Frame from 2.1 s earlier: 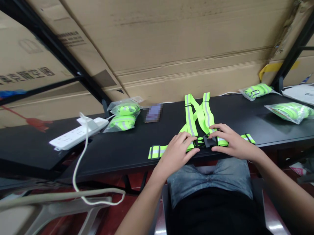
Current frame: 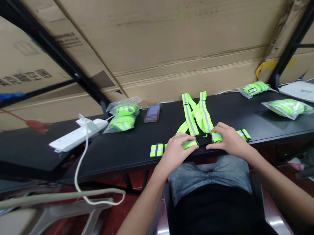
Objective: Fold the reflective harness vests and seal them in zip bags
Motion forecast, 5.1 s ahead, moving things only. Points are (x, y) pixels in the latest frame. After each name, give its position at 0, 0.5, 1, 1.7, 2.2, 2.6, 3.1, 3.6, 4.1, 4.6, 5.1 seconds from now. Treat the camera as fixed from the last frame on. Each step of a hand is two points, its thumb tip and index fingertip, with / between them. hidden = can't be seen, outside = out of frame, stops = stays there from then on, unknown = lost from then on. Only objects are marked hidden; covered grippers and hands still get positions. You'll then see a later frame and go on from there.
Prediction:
neon green reflective harness vest: (198, 127) (198, 127) (198, 127) (201, 128) (199, 128) (195, 126) (195, 125) (194, 127) (201, 124) (199, 116) (197, 117)
left hand: (197, 146)/(196, 139) (199, 150)/(199, 137) (197, 146)/(200, 140) (199, 147)/(200, 141) (199, 147)/(200, 140) (199, 147)/(200, 142) (195, 147)/(195, 142) (168, 154)/(165, 153) (210, 113)/(203, 116) (214, 125)/(221, 124) (214, 134)/(216, 133)
right hand: (206, 147)/(209, 135) (244, 143)/(239, 131) unknown

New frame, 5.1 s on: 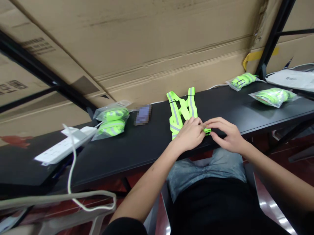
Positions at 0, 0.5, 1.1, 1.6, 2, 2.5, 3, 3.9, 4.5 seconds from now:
neon green reflective harness vest: (184, 115) (185, 118) (184, 117) (185, 126) (184, 123) (185, 121) (186, 120) (189, 121) (190, 119)
left hand: (204, 130)/(206, 129) (187, 137)/(188, 129) (181, 138)/(182, 134) (191, 157)/(188, 148) (184, 147)/(186, 141) (182, 129)/(183, 129) (180, 131)/(181, 126) (181, 130)/(181, 132) (181, 123)/(185, 121)
right hand: (211, 134)/(204, 133) (204, 137)/(199, 133) (198, 136)/(197, 132) (204, 149)/(203, 144) (201, 143)/(201, 140) (193, 129)/(199, 129) unknown

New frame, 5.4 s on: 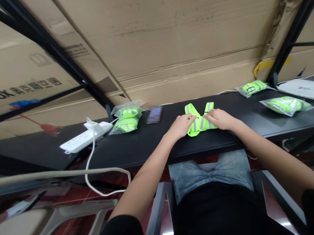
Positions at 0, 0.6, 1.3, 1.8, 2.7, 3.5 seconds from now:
neon green reflective harness vest: (200, 122) (200, 121) (202, 121) (201, 119) (203, 117) (199, 113)
left hand: (196, 119)/(194, 125) (197, 126)/(194, 125) (200, 119)/(195, 124) (194, 109)/(193, 111) (211, 124)/(201, 114) (206, 109)/(197, 111)
right hand: (204, 118)/(211, 124) (203, 122)/(208, 122) (209, 120)/(207, 120) (205, 112)/(207, 119) (202, 110)/(202, 113) (202, 104)/(204, 108)

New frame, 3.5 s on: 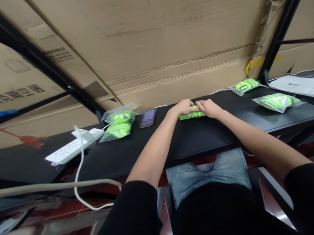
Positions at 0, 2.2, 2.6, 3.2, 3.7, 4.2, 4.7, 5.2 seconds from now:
neon green reflective harness vest: (193, 114) (185, 97) (192, 95) (195, 101) (212, 98) (208, 99) (208, 107) (209, 109)
clear plastic zip bag: (121, 110) (121, 110) (121, 110) (121, 110) (127, 106) (150, 91) (187, 120) (190, 119)
left hand: (200, 110)/(191, 112) (186, 102)/(182, 96) (187, 103)/(187, 95) (170, 99)/(168, 96) (134, 106)/(127, 107) (152, 101)/(153, 102) (194, 132)/(193, 102) (193, 129)/(192, 106)
right hand: (196, 104)/(198, 109) (186, 97)/(185, 95) (191, 92)/(188, 98) (196, 90)/(194, 96) (215, 86)/(210, 92) (210, 88)/(205, 94) (203, 94)/(201, 104) (202, 97)/(201, 107)

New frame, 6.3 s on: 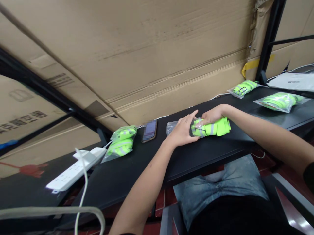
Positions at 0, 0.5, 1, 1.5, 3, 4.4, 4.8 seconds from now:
neon green reflective harness vest: (211, 127) (201, 124) (194, 123) (192, 124) (188, 130) (179, 126) (178, 127)
clear plastic zip bag: (184, 129) (181, 130) (180, 130) (182, 129) (184, 132) (173, 125) (172, 126)
left hand: (199, 137)/(199, 110) (201, 134)/(197, 115) (199, 130)/(192, 114) (198, 129)/(193, 115) (201, 135)/(202, 119) (169, 107)/(173, 107) (167, 107)/(171, 106)
right hand: (197, 129)/(204, 126) (201, 124)/(199, 121) (192, 115)/(191, 115) (194, 124)/(195, 124) (198, 120)/(197, 118) (175, 121)/(177, 115) (174, 121)/(180, 118)

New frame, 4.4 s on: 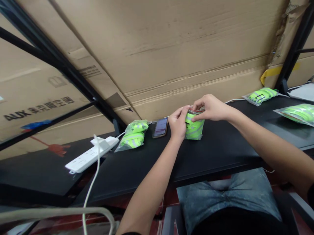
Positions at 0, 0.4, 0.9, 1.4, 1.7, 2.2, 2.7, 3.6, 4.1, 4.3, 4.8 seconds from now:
neon green reflective harness vest: (194, 126) (193, 127) (192, 124) (195, 124) (196, 125) (196, 125) (201, 121) (202, 126) stops
clear plastic zip bag: (194, 123) (193, 124) (192, 122) (195, 121) (196, 123) (196, 123) (201, 119) (203, 124) (204, 123) (205, 122) (202, 124)
left hand: (188, 106)/(190, 106) (186, 105)/(188, 106) (178, 105)/(182, 107) (178, 104)/(183, 106) (179, 106)/(184, 108) (180, 106)/(184, 108) (185, 109)/(185, 111) (192, 112)/(193, 111) (196, 113)/(197, 113) (196, 113)/(198, 114) (195, 110)/(196, 109)
right hand: (192, 120)/(194, 115) (190, 120)/(196, 118) (197, 108)/(199, 110) (203, 105)/(205, 108) (205, 105)/(207, 108) (203, 104)/(205, 107) (207, 99)/(210, 103) (196, 105)/(202, 114) (194, 102)/(199, 106) (196, 100)/(204, 104) (194, 107)/(194, 107)

